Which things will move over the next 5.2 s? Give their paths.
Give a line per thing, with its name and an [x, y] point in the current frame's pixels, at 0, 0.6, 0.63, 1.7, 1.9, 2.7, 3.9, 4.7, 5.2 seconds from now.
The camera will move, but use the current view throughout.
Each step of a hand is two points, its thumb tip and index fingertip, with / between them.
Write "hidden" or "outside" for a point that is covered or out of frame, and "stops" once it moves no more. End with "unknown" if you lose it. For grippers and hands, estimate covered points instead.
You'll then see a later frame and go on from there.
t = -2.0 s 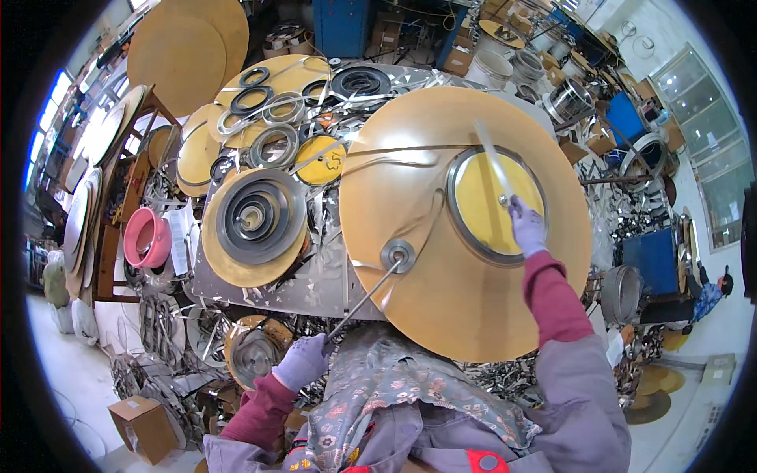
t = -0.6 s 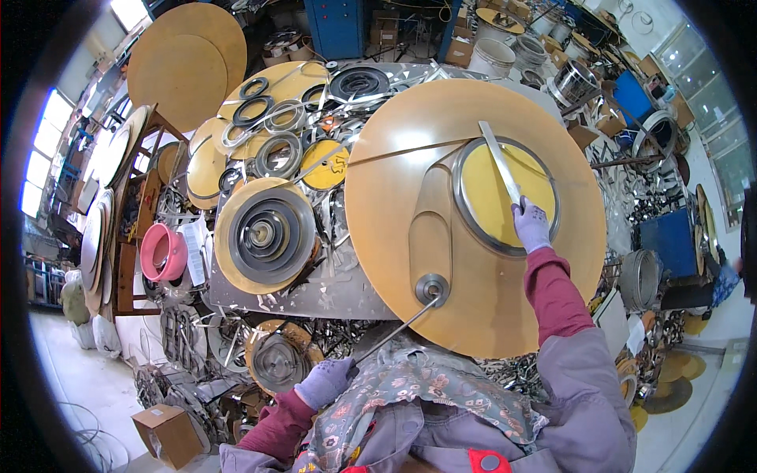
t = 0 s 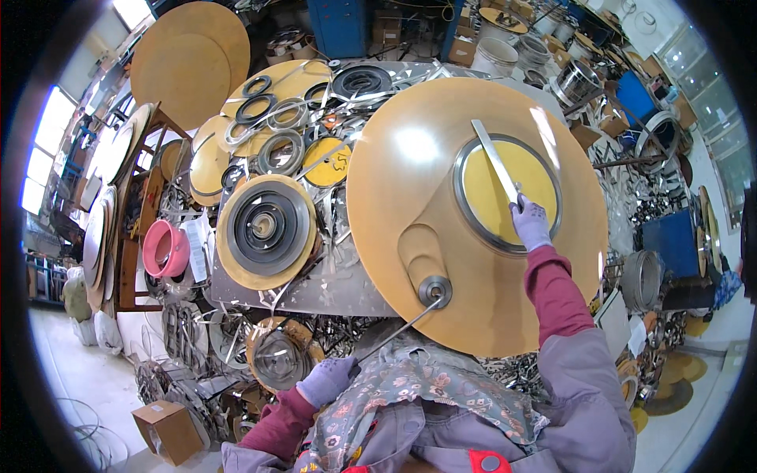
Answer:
flat metal bar: [498, 167] [486, 176] [485, 177] [481, 228] [513, 237] hidden [619, 293] [482, 255] [494, 164]
long screwdriver: [396, 333] [409, 259] [411, 258] [403, 244] [403, 242] [423, 267] [398, 236] [392, 257] [410, 248]
small metal strip coil: [435, 292] [439, 216] [442, 214] [430, 202] [427, 198] hidden [433, 189] [424, 214] [444, 207]
left hand: [358, 371]/[350, 369] [377, 301]/[371, 301] [379, 299]/[373, 299] [373, 290]/[369, 289] [377, 287]/[373, 287] [404, 309]/[401, 305] [369, 278]/[364, 277] [359, 299]/[354, 300] [379, 291]/[373, 292]
right hand: [512, 204]/[520, 200] [509, 221]/[516, 211] [509, 223]/[516, 213] [510, 291]/[515, 276] [543, 305]/[536, 297] [304, 174]/[302, 171] [607, 320]/[612, 311] [508, 318]/[504, 306] [504, 201]/[506, 194]

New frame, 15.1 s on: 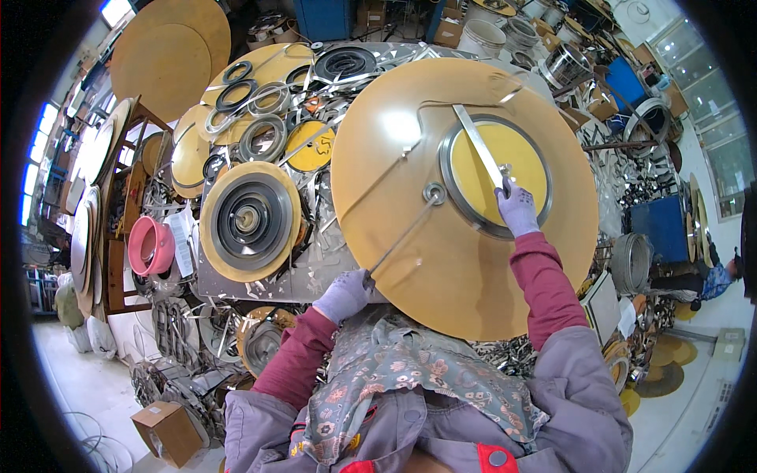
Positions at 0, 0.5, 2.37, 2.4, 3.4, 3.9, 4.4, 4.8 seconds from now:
flat metal bar: [480, 148] [482, 150] [569, 92] [570, 98] [219, 216] [234, 110] [198, 206] [196, 217]
long screwdriver: [401, 239] [400, 239] [405, 231] [405, 231] [411, 268] [417, 239] [413, 254] [405, 271]
left hand: [372, 283]/[368, 283] [373, 281]/[366, 283] [380, 279]/[373, 282] [379, 279]/[372, 282] [397, 299]/[397, 296] stops
right hand: [498, 190]/[505, 185] [499, 193]/[506, 188] [611, 112]/[609, 105] [605, 119]/[603, 112] [254, 193]/[240, 190] [255, 114]/[248, 101] [221, 178]/[209, 184] [211, 200]/[202, 207]

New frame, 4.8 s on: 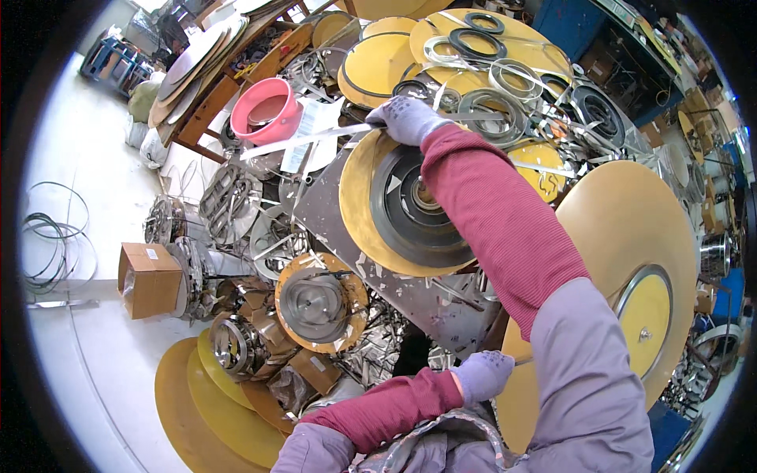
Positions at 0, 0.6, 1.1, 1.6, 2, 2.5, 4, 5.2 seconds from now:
flat metal bar: [355, 129] [627, 194] [705, 322] [696, 380] [692, 391] [640, 392] [662, 438] [642, 300]
long screwdriver: [523, 362] [546, 358] [542, 339] [547, 321] [547, 323] [516, 342] [495, 349] [553, 325]
small metal strip coil: [600, 329] [599, 331] [596, 322] [600, 305] [600, 310] [577, 330] [553, 336] [602, 311]
left hand: [500, 378]/[499, 373] [493, 379]/[487, 372] [488, 359]/[479, 354] [493, 342]/[484, 337] [496, 344]/[485, 336] [462, 362]/[452, 354] [433, 365]/[426, 356] [500, 346]/[487, 340]
right hand: [389, 126]/[371, 123] [649, 229]/[647, 214] [705, 329]/[711, 321] [696, 390]/[706, 382] [688, 410]/[698, 397] [606, 433]/[614, 427] [671, 450]/[673, 437] [621, 352]/[630, 343]

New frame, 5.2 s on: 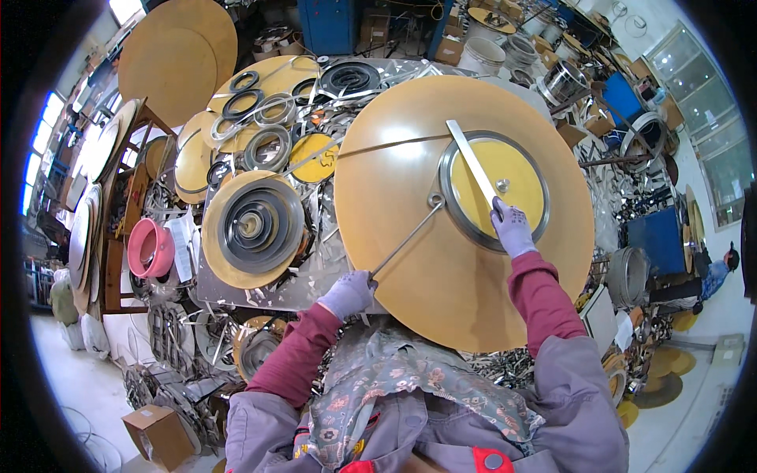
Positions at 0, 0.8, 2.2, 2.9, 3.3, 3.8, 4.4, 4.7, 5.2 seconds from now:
flat metal bar: [473, 166] [460, 170] [459, 181] [422, 247] [419, 201] [325, 219] [545, 220] [547, 217] hidden
long screwdriver: [405, 241] [407, 248] [407, 253] [352, 260] [326, 273] [336, 309] [323, 259] [323, 259] hidden
small metal strip coil: [435, 201] [437, 208] [438, 213] [380, 220] [350, 220] hidden hidden hidden hidden
left hand: [375, 284]/[366, 288] [377, 293]/[368, 295] [377, 296]/[367, 298] [328, 310]/[321, 313] [315, 328]/[309, 331] [325, 353]/[317, 354] [419, 237]/[410, 209] [448, 220]/[435, 191] [435, 210]/[432, 183]
right hand: [493, 213]/[496, 201] [486, 220]/[489, 206] [487, 235]/[490, 216] [472, 298]/[464, 282] [467, 268]/[460, 242] [361, 263]/[350, 238] [541, 271]/[550, 258] [548, 271]/[553, 260] [544, 288]/[536, 286]

